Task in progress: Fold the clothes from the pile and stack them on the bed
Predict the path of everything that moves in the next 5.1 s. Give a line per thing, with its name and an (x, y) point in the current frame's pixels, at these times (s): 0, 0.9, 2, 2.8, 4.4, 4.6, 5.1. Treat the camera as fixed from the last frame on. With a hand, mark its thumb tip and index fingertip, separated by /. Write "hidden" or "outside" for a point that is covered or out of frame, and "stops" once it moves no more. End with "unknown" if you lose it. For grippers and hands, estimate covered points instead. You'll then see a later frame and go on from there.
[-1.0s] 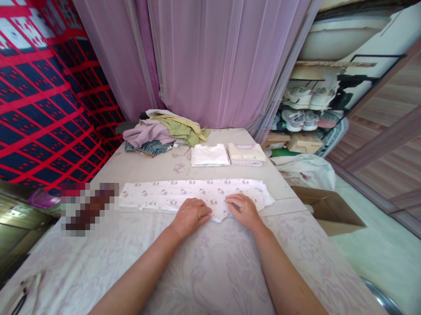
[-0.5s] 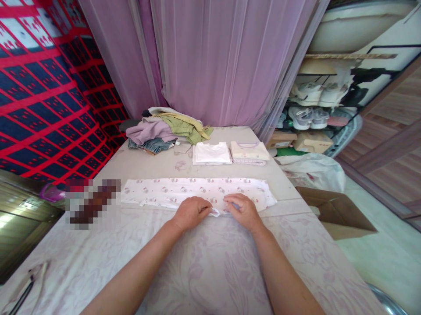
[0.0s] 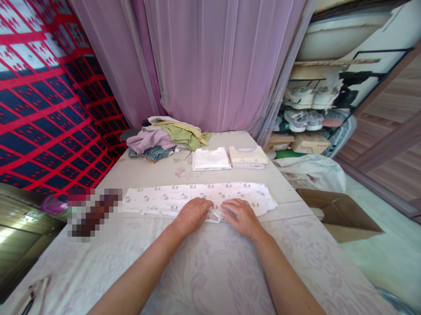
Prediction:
left hand: (206, 212)/(212, 208) (199, 202)/(202, 202) (217, 231)/(225, 222) (223, 229)/(221, 213) (224, 228)/(220, 210) (226, 228)/(220, 209) (225, 231)/(219, 212)
right hand: (224, 213)/(220, 208) (223, 209)/(222, 200) (219, 200)/(219, 202) (221, 198)/(216, 199) (222, 198)/(219, 200) (222, 198)/(219, 201) (222, 200)/(219, 206)

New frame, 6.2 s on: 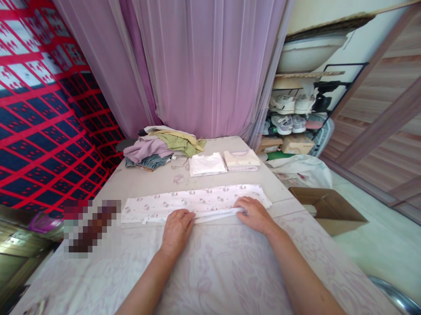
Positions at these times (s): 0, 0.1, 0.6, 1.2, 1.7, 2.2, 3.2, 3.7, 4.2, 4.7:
left hand: (191, 220)/(194, 216) (193, 219)/(195, 216) (194, 217)/(195, 216) (192, 212)/(196, 212) (199, 211)/(199, 212) (198, 210)/(198, 211) (205, 211)/(206, 212) (206, 211)/(205, 212) (205, 211)/(205, 213) (205, 219)/(205, 219)
right hand: (240, 212)/(234, 210) (241, 211)/(236, 210) (242, 208)/(236, 205) (228, 208)/(225, 208) (228, 206)/(227, 208) (229, 206)/(228, 207) (235, 209)/(234, 211) (236, 208)/(234, 209) (231, 207)/(230, 209) (234, 214)/(233, 216)

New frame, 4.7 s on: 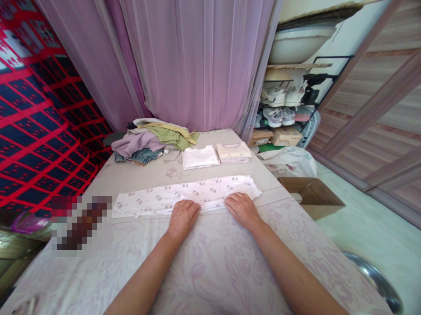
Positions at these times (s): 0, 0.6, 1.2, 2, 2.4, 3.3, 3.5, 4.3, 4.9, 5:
left hand: (199, 210)/(199, 210) (200, 213)/(199, 212) (209, 221)/(211, 208) (214, 225)/(215, 209) stops
right hand: (226, 204)/(225, 205) (228, 208)/(226, 207) (233, 205)/(227, 207) (213, 179)/(210, 181) (211, 178)/(210, 179) (230, 191)/(229, 181) (237, 190)/(235, 183) (235, 205)/(231, 205) (212, 191)/(211, 183) (212, 192)/(211, 183)

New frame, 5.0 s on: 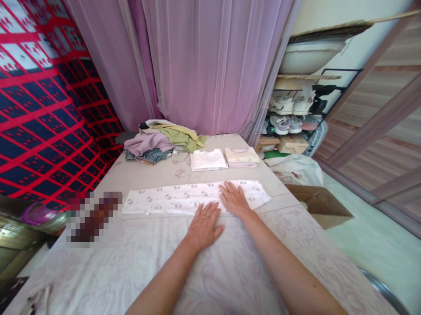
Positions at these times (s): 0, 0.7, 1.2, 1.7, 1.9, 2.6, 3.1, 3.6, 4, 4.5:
left hand: (222, 227)/(221, 211) (168, 216)/(169, 204) (148, 212)/(149, 202) (141, 213)/(142, 206) (141, 213)/(143, 207) (141, 212)/(140, 210) (138, 211)/(140, 212) (159, 214)/(162, 203) (184, 228)/(188, 215) (199, 218)/(203, 214)
right hand: (221, 194)/(219, 186) (197, 211)/(194, 198) (180, 222)/(177, 207) (204, 213)/(199, 214) (201, 213)/(198, 216) (202, 204)/(200, 206) (206, 213)/(198, 215) (205, 215)/(198, 217) (210, 215)/(203, 216) (236, 206)/(231, 206)

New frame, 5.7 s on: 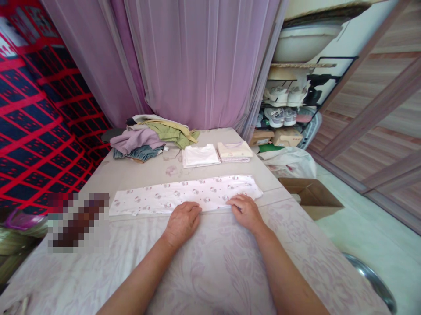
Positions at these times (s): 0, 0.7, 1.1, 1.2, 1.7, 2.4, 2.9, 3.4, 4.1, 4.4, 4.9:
left hand: (198, 215)/(203, 209) (217, 207)/(212, 191) (209, 200)/(207, 189) (211, 200)/(206, 188) (212, 197)/(206, 187) unknown
right hand: (234, 204)/(226, 204) (231, 184)/(229, 177) (240, 174)/(240, 175) (241, 173)/(240, 174) (240, 171)/(237, 170) (231, 181)/(231, 173) (220, 193)/(220, 183) (211, 193)/(211, 184) (201, 194)/(201, 183) (169, 203)/(168, 188) (163, 206)/(164, 195)

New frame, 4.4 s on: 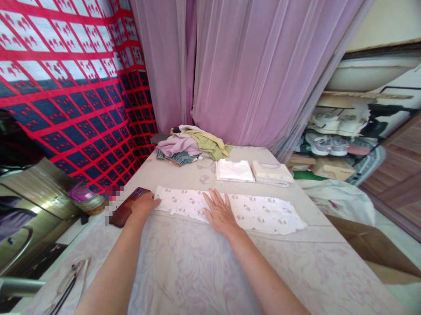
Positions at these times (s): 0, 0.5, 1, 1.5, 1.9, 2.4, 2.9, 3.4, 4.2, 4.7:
white patterned pants: (224, 209) (224, 209) (240, 212) (243, 211) (244, 212) (245, 212) (245, 213) (245, 212) (229, 209) (235, 210)
left hand: (159, 201)/(155, 201) (163, 189)/(163, 188) (212, 204)/(213, 196) (193, 203)/(194, 197) (198, 204)/(198, 194) (206, 212)/(206, 200) (197, 205)/(197, 196) (191, 205)/(195, 194) (159, 188)/(162, 186) (188, 200)/(184, 186)
right hand: (204, 210)/(204, 196) (197, 212)/(197, 202) (219, 192)/(213, 197) (221, 202)/(222, 190) (224, 206)/(226, 192) (228, 206)/(232, 192) (230, 209)/(232, 195) (229, 209)/(229, 193) (174, 182)/(181, 165) (203, 187)/(211, 173)

